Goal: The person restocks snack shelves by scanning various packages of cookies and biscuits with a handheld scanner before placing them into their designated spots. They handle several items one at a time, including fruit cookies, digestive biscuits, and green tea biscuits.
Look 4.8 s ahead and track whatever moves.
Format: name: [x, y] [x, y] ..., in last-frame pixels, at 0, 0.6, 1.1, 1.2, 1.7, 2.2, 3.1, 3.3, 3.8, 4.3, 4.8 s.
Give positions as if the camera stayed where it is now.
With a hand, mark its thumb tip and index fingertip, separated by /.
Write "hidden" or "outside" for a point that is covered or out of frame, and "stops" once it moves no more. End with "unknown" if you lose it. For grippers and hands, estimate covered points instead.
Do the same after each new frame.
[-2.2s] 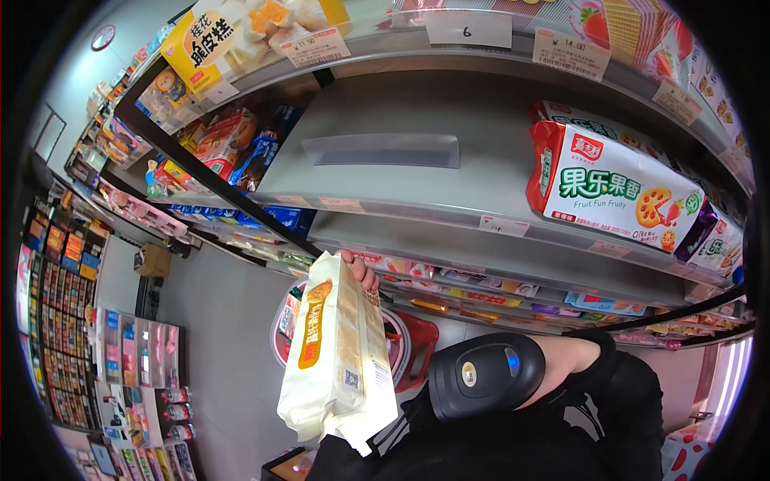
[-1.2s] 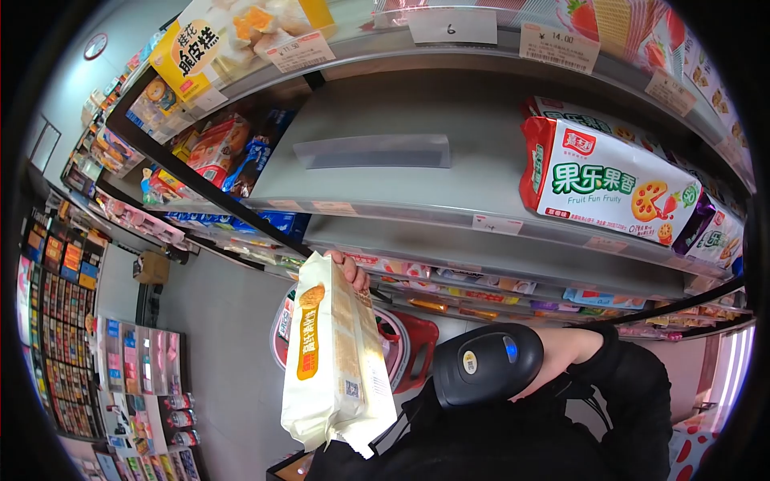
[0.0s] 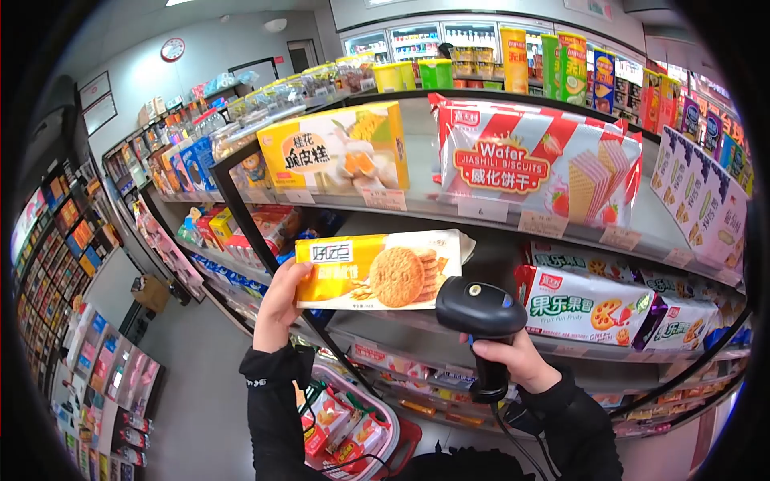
black handheld barcode scanner: [482, 316] [480, 269] [484, 305] [500, 331] [494, 358] [470, 348] [474, 403] [461, 433] [491, 421] [473, 438] [474, 421]
yellow and white digestive biscuit pack: [380, 271] [403, 236] [409, 254] stops
yellow and white digestive biscuit pack: hidden hidden hidden hidden hidden hidden [417, 368] [400, 388] [351, 439] [352, 422] [349, 423]
left hand: [308, 261]/[316, 256] [349, 209]/[354, 205] [340, 244]/[330, 230] [339, 281]/[340, 271] [381, 305]/[374, 292] [384, 304]/[381, 291] [368, 371]/[371, 353] [348, 386]/[354, 373] [372, 381]/[389, 371] [365, 359]/[385, 347] [340, 358]/[360, 349]
right hand: [473, 350]/[465, 317] [473, 294]/[466, 270] [478, 337]/[475, 306] [488, 370]/[482, 328] [491, 379]/[494, 362] [471, 360]/[469, 353] [487, 423]/[471, 396] [481, 446]/[460, 420] [506, 454]/[475, 415] [491, 462]/[467, 442] [488, 454]/[462, 422]

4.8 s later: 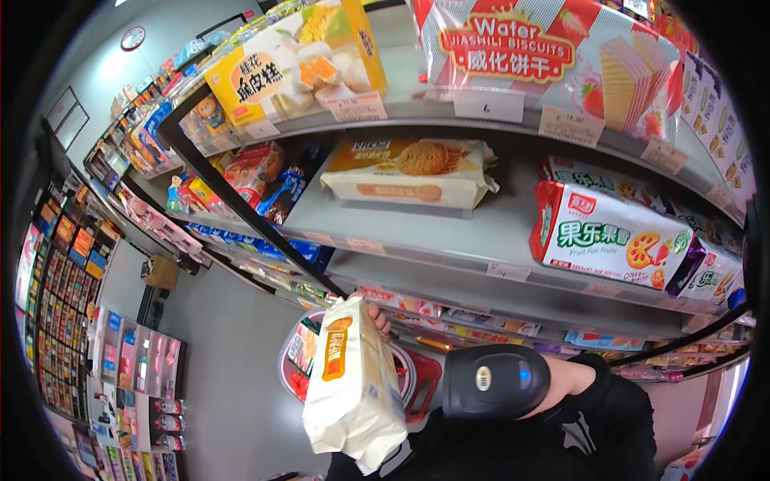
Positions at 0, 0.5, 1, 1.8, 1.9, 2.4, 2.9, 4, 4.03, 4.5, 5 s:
black handheld barcode scanner: [494, 382] [507, 332] [514, 221] [485, 199] [478, 189] [483, 190] [486, 191] [490, 217] [491, 222] [482, 309] hidden
yellow and white digestive biscuit pack: [355, 382] [369, 277] [376, 172] [389, 158] [390, 159] [396, 157] stops
left hand: [338, 309]/[359, 296] [286, 284]/[303, 269] [272, 165]/[289, 147] [319, 156]/[315, 147] [322, 156]/[315, 148] [322, 152]/[319, 148] [312, 164]/[299, 159] [313, 198]/[296, 174] [309, 204]/[294, 180] [379, 271]/[375, 256] [390, 229]/[390, 214]
right hand: [510, 422]/[481, 384] [502, 386]/[477, 304] [505, 269]/[484, 220] [476, 236]/[475, 199] [469, 218]/[468, 189] [475, 216]/[474, 192] [478, 216]/[477, 195] [479, 259]/[479, 217] [481, 271]/[482, 219] [489, 339]/[486, 311] unknown

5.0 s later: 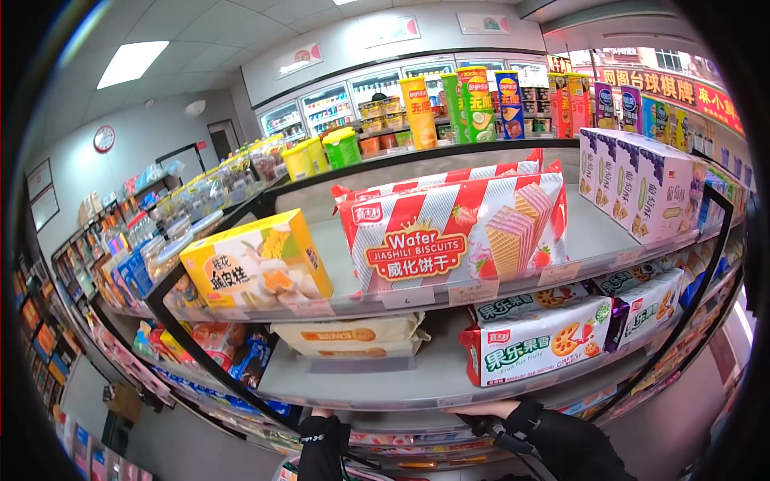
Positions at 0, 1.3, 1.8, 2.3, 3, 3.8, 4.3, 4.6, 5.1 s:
black handheld barcode scanner: hidden [460, 432] outside [622, 473] outside outside [624, 477] outside [479, 415]
yellow and white digestive biscuit pack: hidden [391, 429] [434, 480] outside outside outside outside outside [352, 401]
left hand: [351, 380]/[348, 367] [360, 441]/[355, 422] outside [494, 478]/[520, 461] [482, 479]/[507, 452] [473, 477]/[496, 452] outside/[444, 472] outside/[400, 480] [265, 391]/[270, 382]

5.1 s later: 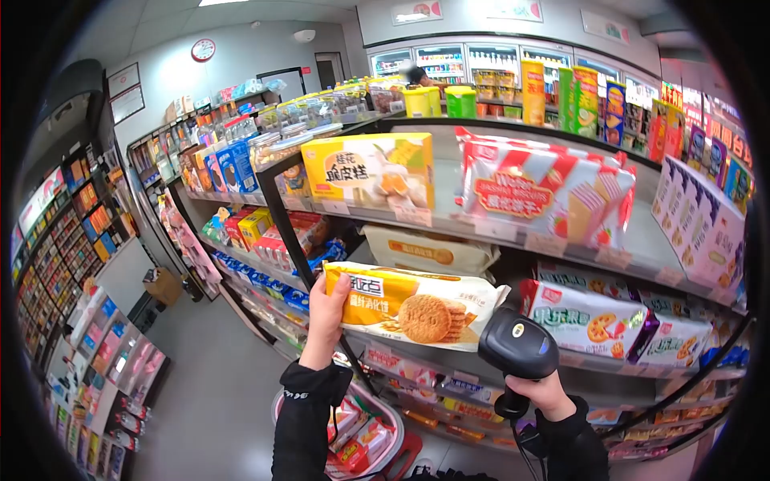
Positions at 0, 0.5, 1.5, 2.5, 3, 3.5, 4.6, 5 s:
black handheld barcode scanner: [517, 350] [483, 332] [503, 361] [568, 467] outside outside [371, 415] [359, 387]
yellow and white digestive biscuit pack: [415, 308] [418, 285] [412, 280] stops
left hand: [345, 276]/[349, 272] [370, 255]/[365, 255] [347, 302]/[326, 283] outside/[484, 476] outside outside [302, 457]/[305, 453] [307, 434]/[312, 435]
right hand: [503, 386]/[509, 339] [470, 362]/[476, 320] [490, 391]/[495, 347] outside outside outside [372, 428]/[365, 423] [360, 394]/[356, 396]

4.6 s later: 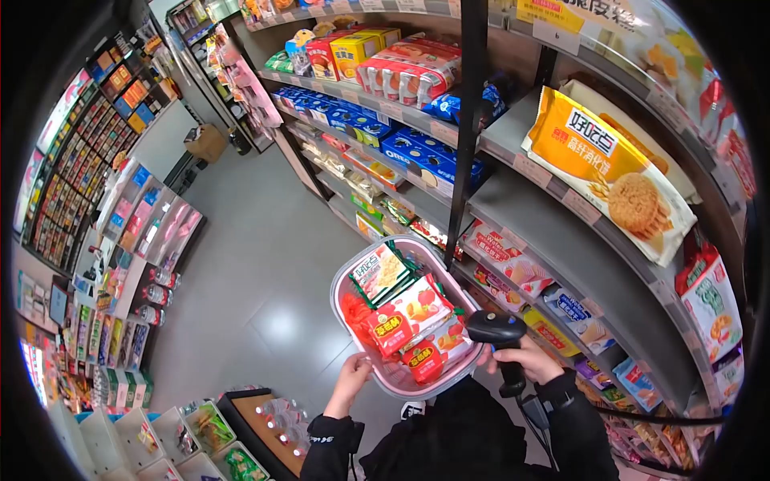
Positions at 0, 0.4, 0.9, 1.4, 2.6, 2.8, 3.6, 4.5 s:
black handheld barcode scanner: [498, 334] [470, 283] [457, 297] [453, 348] [336, 450] [339, 456] outside [646, 472]
red and white strawberry pastry pack: [408, 315] [408, 315] [404, 320] [379, 365] [240, 461] [244, 463] [330, 460] [620, 452]
left hand: [369, 363]/[370, 356] [379, 331]/[381, 331] [381, 333]/[381, 328] [333, 358]/[355, 350] [218, 418]/[255, 417] [221, 416]/[259, 418] [297, 407]/[351, 414] [604, 442]/[599, 436]
right hand: [498, 354]/[485, 343] [472, 295]/[462, 295] [461, 310]/[450, 302] [458, 381]/[433, 345] [343, 479]/[339, 466] outside/[340, 471] outside outside/[640, 469]

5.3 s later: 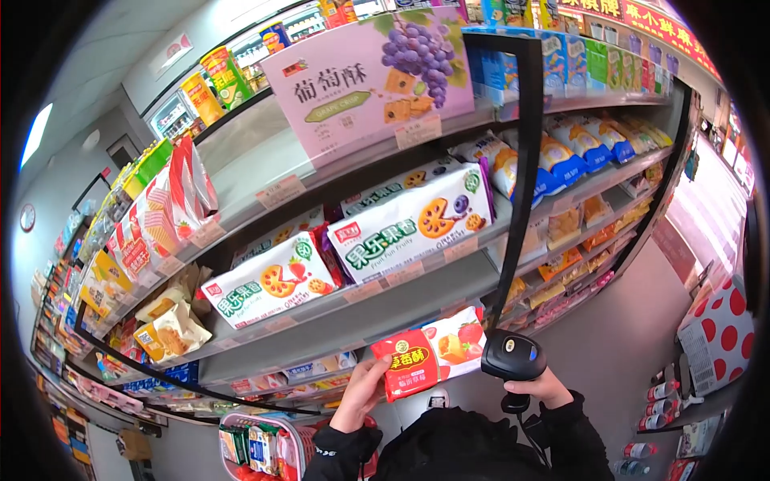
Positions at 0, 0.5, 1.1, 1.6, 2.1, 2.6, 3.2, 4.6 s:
black handheld barcode scanner: [514, 360] [486, 284] [486, 288] [485, 268] [514, 338] [537, 387] [461, 408] [261, 442]
red and white strawberry pastry pack: [431, 352] [420, 303] [423, 298] [419, 289] [427, 277] [435, 265] stops
left hand: [385, 355]/[396, 359] [381, 292]/[384, 287] [375, 276]/[391, 276] [387, 275]/[395, 265] [428, 278]/[421, 264] [438, 321]/[430, 300] [365, 466]/[357, 452] [284, 471]/[291, 470]
right hand: [506, 389]/[502, 350] [480, 305]/[480, 282] [482, 311]/[487, 282] [474, 283]/[472, 273] [510, 362]/[509, 329] [528, 414]/[525, 388] [461, 429]/[454, 416] [259, 447]/[270, 447]

